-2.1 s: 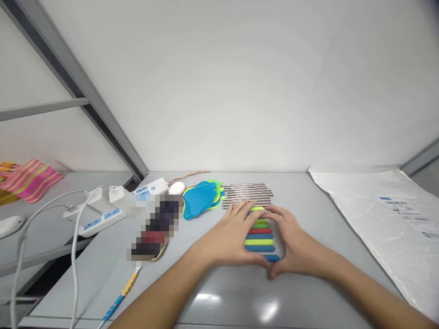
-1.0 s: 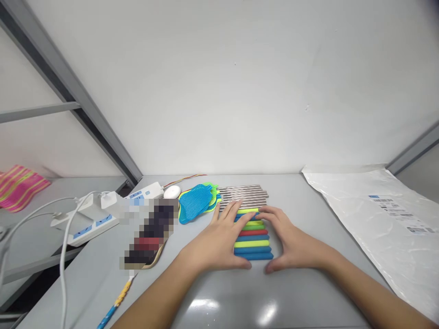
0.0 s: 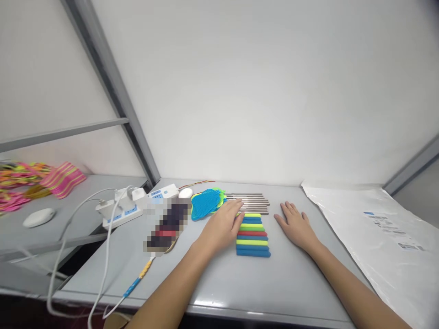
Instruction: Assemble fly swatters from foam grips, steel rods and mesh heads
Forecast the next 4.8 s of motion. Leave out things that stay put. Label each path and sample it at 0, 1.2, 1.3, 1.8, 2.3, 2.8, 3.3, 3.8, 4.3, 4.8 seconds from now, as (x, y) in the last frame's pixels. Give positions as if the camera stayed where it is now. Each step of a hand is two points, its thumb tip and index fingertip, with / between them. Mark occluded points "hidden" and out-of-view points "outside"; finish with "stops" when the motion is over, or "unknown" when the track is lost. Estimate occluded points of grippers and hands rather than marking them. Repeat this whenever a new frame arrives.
left hand: (244, 216)/(246, 204) (250, 258)/(235, 226) (251, 256)/(236, 225) (251, 256)/(236, 224) (247, 248)/(235, 219) (246, 246)/(240, 216) (248, 245)/(241, 216) (245, 256)/(234, 226) (251, 270)/(238, 233) (248, 267)/(237, 233)
right hand: (277, 215)/(282, 204) (257, 263)/(270, 227) (255, 261)/(269, 226) (255, 266)/(266, 228) (267, 278)/(271, 224) (259, 252)/(262, 215) (258, 246)/(261, 213) (257, 262)/(265, 226) (255, 264)/(267, 232) (255, 265)/(268, 231)

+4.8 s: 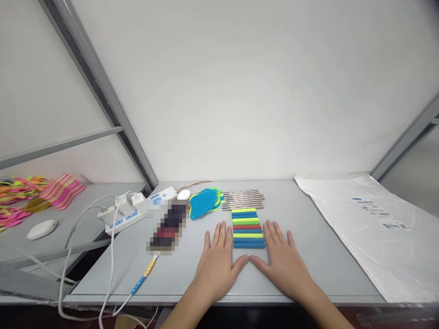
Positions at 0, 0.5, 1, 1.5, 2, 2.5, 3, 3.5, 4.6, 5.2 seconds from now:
steel rod: hidden hidden hidden hidden hidden (239, 190) (239, 190) (239, 190) (244, 179) (258, 208)
left hand: (245, 258)/(234, 227) (234, 253)/(226, 226) unknown

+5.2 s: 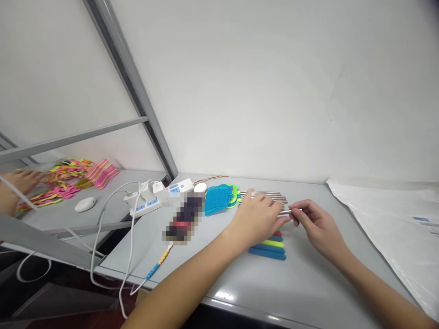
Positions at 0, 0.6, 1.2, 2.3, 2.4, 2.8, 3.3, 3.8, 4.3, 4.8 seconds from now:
blue foam grip: (268, 254) (263, 251) (263, 252) (296, 215) (297, 215) (297, 215) (295, 219) (290, 227) (294, 217) (297, 215)
steel rod: (281, 213) (259, 211) (242, 214) (254, 212) (255, 212) (271, 213) (274, 216) (252, 221) (262, 209) (263, 205)
left hand: (289, 217)/(280, 208) (260, 215)/(251, 217) (265, 219)/(256, 221) (266, 215)/(263, 216) (266, 215)/(263, 215) (266, 215)/(265, 213) (269, 219)/(267, 218) (274, 225)/(273, 222) (265, 209)/(259, 199) (254, 196)/(246, 205)
right hand: (295, 208)/(292, 210) (268, 257)/(270, 252) (267, 254)/(271, 252) (294, 214)/(297, 214) (293, 213)/(297, 215) (294, 213)/(299, 214) (290, 217)/(294, 220) (280, 229)/(280, 226) (288, 218)/(288, 217) (291, 215)/(291, 214)

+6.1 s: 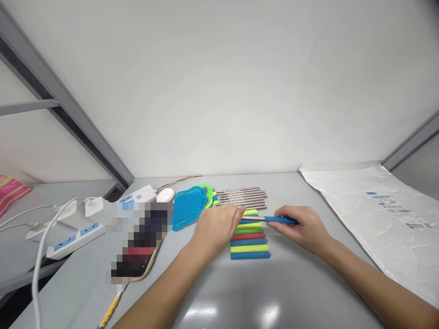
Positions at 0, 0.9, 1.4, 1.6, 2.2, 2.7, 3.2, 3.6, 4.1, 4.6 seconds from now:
blue foam grip: (281, 220) (262, 210) (265, 209) (264, 209) (267, 210) (266, 215) (266, 218) (268, 221) (272, 217) (266, 206)
steel rod: (250, 218) (231, 208) (234, 207) (234, 206) (244, 210) (250, 216) (254, 219) (257, 221) (253, 217) (243, 208)
left hand: (242, 208)/(233, 224) (221, 196)/(217, 210) (224, 198)/(222, 212) (222, 196)/(218, 212) (243, 212)/(233, 215) (249, 217)/(241, 220) (248, 218)/(241, 225) (253, 221)/(244, 231) (252, 220)/(241, 224) (242, 211)/(235, 213)
right hand: (271, 223)/(276, 222) (278, 214)/(279, 216) (284, 208)/(291, 227) (283, 208)/(291, 226) (270, 216)/(272, 215) (264, 221)/(273, 221) (266, 223)/(275, 225) (267, 226)/(278, 229) (268, 223)/(273, 223) (281, 204)/(289, 219)

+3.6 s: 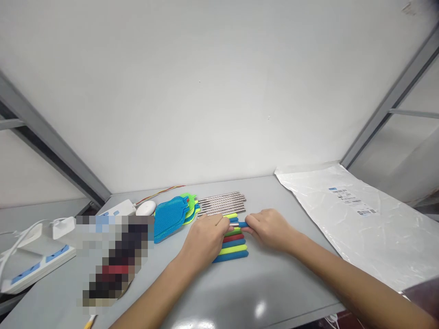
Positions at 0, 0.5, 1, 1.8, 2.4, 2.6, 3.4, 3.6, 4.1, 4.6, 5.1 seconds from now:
blue foam grip: (244, 224) (249, 220) (243, 210) (245, 213) (243, 214) (239, 215) (271, 226) (270, 223) (260, 227) (225, 213) (212, 235)
steel rod: (234, 225) (231, 222) (222, 214) (223, 216) (211, 212) (205, 203) (283, 187) (274, 191) (270, 206) (245, 220) (235, 236)
left hand: (230, 226)/(222, 236) (229, 224)/(220, 230) (219, 217)/(214, 220) (220, 218)/(214, 223) (213, 215)/(209, 205) (209, 205)/(185, 183) (265, 228)/(257, 214) (268, 237)/(265, 236) (248, 233)/(247, 248) (206, 199)/(205, 217) (188, 184)/(212, 200)
right hand: (243, 229)/(254, 230) (244, 226)/(250, 225) (254, 207)/(262, 219) (255, 207)/(265, 222) (250, 216)/(250, 219) (248, 222)/(250, 229) (279, 182)/(283, 203) (270, 187)/(268, 194) (266, 187)/(270, 197) (245, 224)/(252, 232) (238, 240)/(248, 249)

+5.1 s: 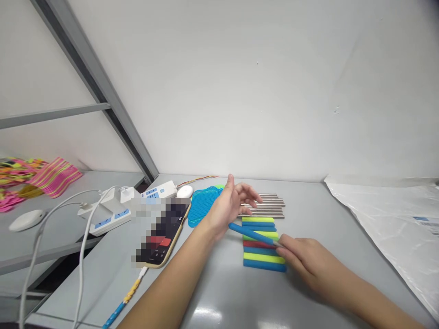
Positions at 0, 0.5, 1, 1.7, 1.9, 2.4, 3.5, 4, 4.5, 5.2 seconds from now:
blue foam grip: (251, 234) (255, 238) (259, 241) (293, 220) (295, 222) (297, 230) (301, 246) (320, 240) (315, 240) (310, 239)
steel rod: (279, 244) (276, 247) (279, 248) (316, 214) (314, 213) hidden (307, 212) (307, 201) (303, 203) (291, 208)
blue mesh swatter head: (204, 205) (204, 205) (204, 205) (204, 205) (204, 205) (204, 205) (204, 205) (204, 205) (204, 205) (195, 199)
left hand: (233, 174)/(255, 196) (232, 181)/(264, 207) (241, 186)/(268, 213) (284, 229)/(272, 236) (288, 233)/(274, 243) (295, 246)/(278, 254) (300, 261)/(288, 262) (309, 275)/(289, 276) (305, 270)/(285, 273) (239, 202)/(233, 204)
right hand: (278, 248)/(289, 261) (277, 251)/(285, 266) (278, 251)/(287, 264) (314, 215)/(309, 212) (312, 217)/(303, 207) (309, 217)/(297, 210) (298, 223)/(288, 217) (323, 220)/(307, 223) (317, 222)/(301, 223) (312, 223)/(292, 218)

